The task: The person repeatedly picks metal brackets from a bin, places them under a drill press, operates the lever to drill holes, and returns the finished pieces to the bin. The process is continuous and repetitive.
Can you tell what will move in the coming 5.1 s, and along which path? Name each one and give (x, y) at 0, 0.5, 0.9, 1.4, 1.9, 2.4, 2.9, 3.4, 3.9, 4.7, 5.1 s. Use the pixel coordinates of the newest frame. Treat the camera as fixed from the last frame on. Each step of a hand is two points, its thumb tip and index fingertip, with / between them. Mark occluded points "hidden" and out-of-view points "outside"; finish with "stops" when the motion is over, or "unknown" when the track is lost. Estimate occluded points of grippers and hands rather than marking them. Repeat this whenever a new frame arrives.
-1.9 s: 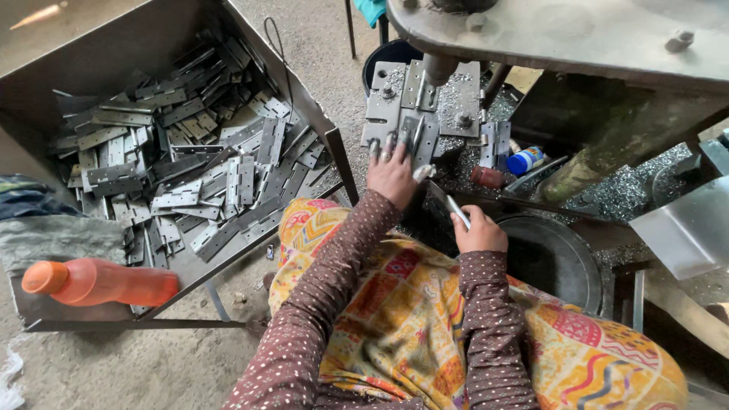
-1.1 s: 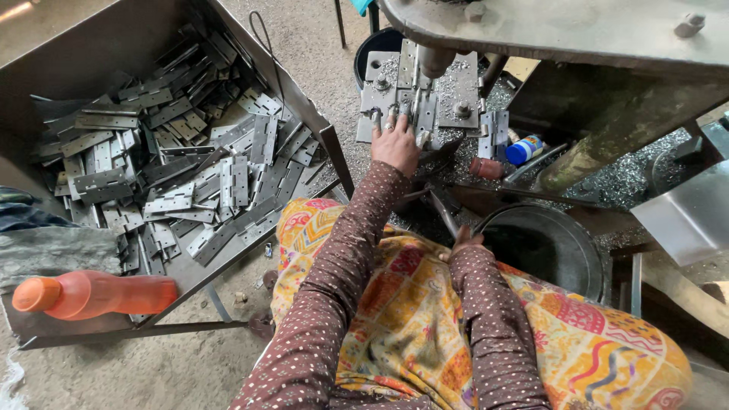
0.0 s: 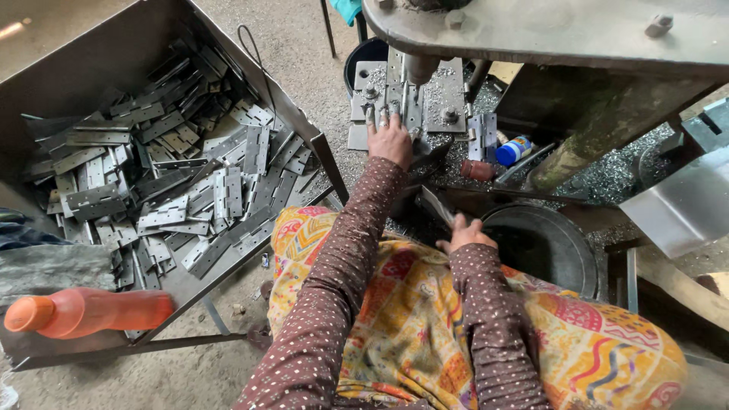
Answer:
steel hinge bracket: (403, 107) (402, 105) (402, 108) (401, 106) (406, 93) (405, 80) (404, 106) (413, 126) (387, 127) (405, 117) (405, 122)
left hand: (401, 134)/(397, 131) (406, 143)/(396, 139) (398, 141)/(394, 138) (397, 145)/(396, 142) (406, 128)/(400, 131) (402, 116)/(397, 118) (406, 152)/(401, 156) (405, 132)/(401, 128) (376, 137)/(363, 113) (407, 149)/(398, 138) (400, 152)/(398, 151)
right hand: (440, 246)/(463, 220) (437, 242)/(461, 220) (434, 262)/(458, 238) (433, 259)/(456, 233) (435, 260)/(459, 227) (438, 256)/(459, 232) (449, 204)/(461, 200) (451, 203)/(454, 205) (450, 205)/(454, 205) (441, 255)/(459, 229) (439, 240)/(462, 221)

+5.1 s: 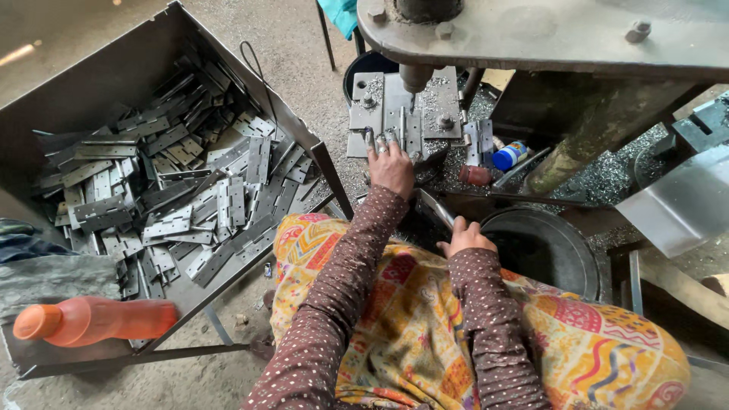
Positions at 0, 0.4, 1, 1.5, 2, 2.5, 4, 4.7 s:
metal drill press lever: (436, 208) (437, 220) (436, 220) (436, 223) (437, 221) (452, 203) (442, 214) (435, 210)
steel hinge bracket: (402, 130) (400, 128) (398, 116) (403, 103) (399, 89) stops
steel hinge bracket: (257, 161) (257, 161) (257, 161) (257, 161) (257, 161) (257, 161) (254, 162) (395, 148)
left hand: (398, 160)/(396, 159) (395, 160)/(393, 156) (398, 154)/(392, 154) (400, 146)/(397, 142) (403, 126)/(397, 130) (303, 156)/(298, 151) (249, 174)/(237, 164) (381, 187)/(369, 165)
right hand: (439, 246)/(461, 226) (437, 263)/(459, 239) (436, 264)/(458, 241) (441, 262)/(457, 232) (437, 266)/(460, 230) (456, 216)/(470, 209) (445, 225)/(457, 220) (436, 221)/(449, 214)

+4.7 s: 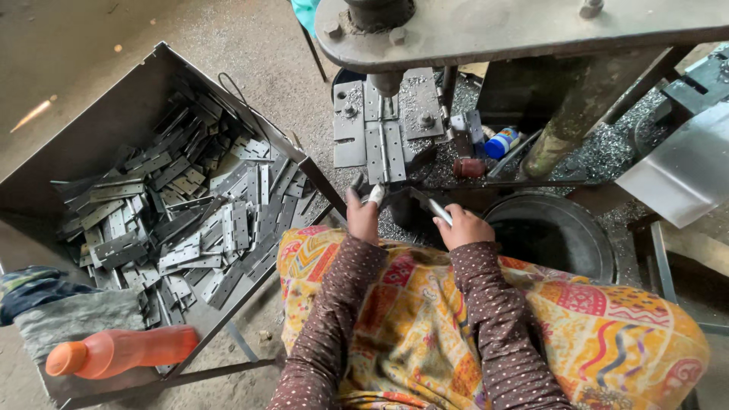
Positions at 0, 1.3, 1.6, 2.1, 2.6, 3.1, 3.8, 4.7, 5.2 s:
steel hinge bracket: (385, 151) (386, 132) (383, 120) (385, 104) (383, 98) (384, 101) (374, 128) (389, 131) (388, 132)
left hand: (376, 191)/(362, 172) (388, 161)/(385, 156) (388, 149)/(385, 145) (387, 140)/(387, 137) (383, 134)/(382, 136) (383, 133)/(382, 137) (378, 141)/(376, 136) (403, 158)/(387, 147) (387, 162)/(383, 157)
right hand: (436, 218)/(448, 210) (444, 238)/(462, 220) (451, 235)/(476, 234) (442, 253)/(461, 230) (444, 242)/(461, 219) (444, 239)/(462, 225) (435, 218)/(450, 208) (442, 231)/(459, 217) (442, 247)/(465, 225)

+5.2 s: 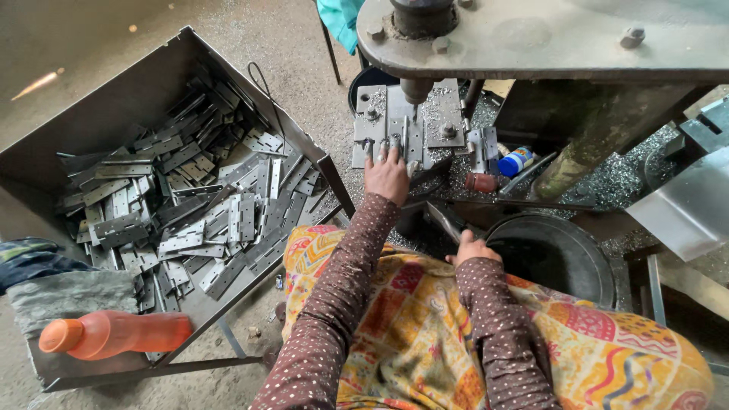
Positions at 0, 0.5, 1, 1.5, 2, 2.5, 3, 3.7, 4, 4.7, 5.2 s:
metal drill press lever: (444, 221) (445, 228) (443, 229) (444, 231) (456, 209) (459, 211) (458, 211) (449, 213) (444, 210) (444, 213) (444, 231)
steel hinge bracket: (406, 139) (403, 128) (406, 113) (404, 102) stops
steel hinge bracket: hidden hidden hidden hidden hidden hidden (277, 207) (299, 152) (380, 146) (405, 139) (406, 137)
left hand: (401, 168)/(397, 164) (399, 162)/(397, 159) (406, 151)/(404, 152) (406, 134)/(402, 136) (309, 164)/(299, 161) (292, 212)/(278, 196) (289, 207)/(286, 193) (296, 165)/(287, 169) (386, 174)/(385, 157) (420, 164)/(401, 153) (406, 169)/(398, 157)
right hand: (446, 258)/(470, 239) (443, 272)/(465, 247) (442, 267)/(463, 243) (443, 275)/(468, 240) (461, 221)/(475, 215) (469, 217)/(483, 223) (468, 217)/(480, 220) (456, 219)/(466, 221) (450, 218)/(461, 219) (448, 223)/(461, 221) (456, 261)/(474, 245)

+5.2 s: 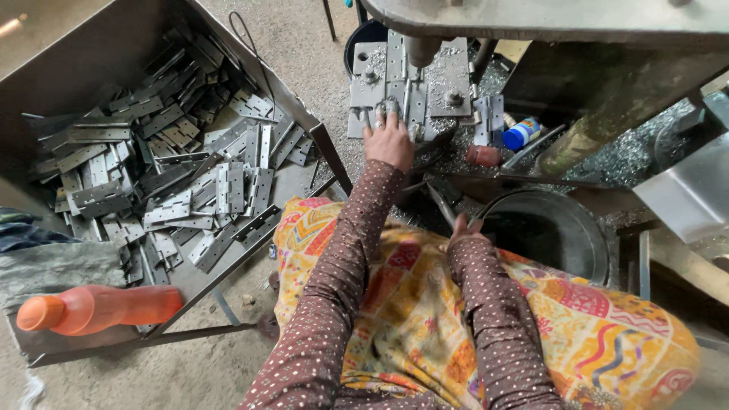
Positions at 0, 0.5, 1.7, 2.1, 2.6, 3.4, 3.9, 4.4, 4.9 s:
metal drill press lever: (442, 205) (445, 189) (442, 194) (443, 197) (442, 203) (445, 192) stops
steel hinge bracket: (406, 104) (407, 92) (403, 93) (403, 92) (407, 78) (405, 72) (420, 134) (386, 106) (406, 111)
left hand: (405, 139)/(397, 126) (402, 125)/(399, 114) (402, 128)/(396, 127) (400, 129)/(395, 123) (402, 118)/(402, 113) (401, 105)/(399, 108) (401, 141)/(402, 134) (381, 120)/(373, 98) (420, 136)/(398, 127)
right hand: (452, 236)/(472, 220) (448, 229)/(469, 209) (445, 235)/(468, 209) (443, 239)/(466, 215) (439, 246)/(464, 213) (446, 216)/(465, 201) (450, 198)/(462, 194) stops

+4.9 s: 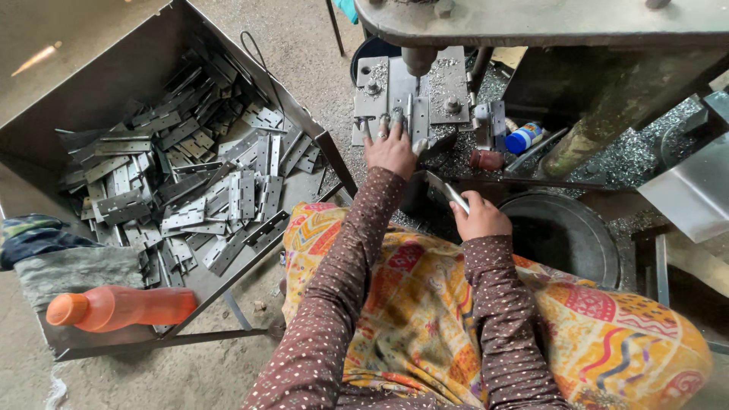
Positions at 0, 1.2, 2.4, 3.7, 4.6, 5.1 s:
metal drill press lever: (450, 192) (446, 211) (447, 210) (464, 187) (449, 192) (449, 193)
steel hinge bracket: (409, 118) (407, 113) (409, 92) (404, 75) stops
steel hinge bracket: (267, 231) (267, 231) (267, 231) (270, 234) (398, 123) (406, 117)
left hand: (423, 141)/(402, 134) (406, 146)/(400, 133) (408, 129)/(405, 125) (265, 237)/(262, 224) (396, 160)/(398, 129) (407, 146)/(400, 137)
right hand: (453, 202)/(464, 197) (452, 236)/(474, 230) (445, 255)/(469, 224) (473, 203)/(486, 199) (452, 204)/(466, 197) (451, 207)/(464, 201)

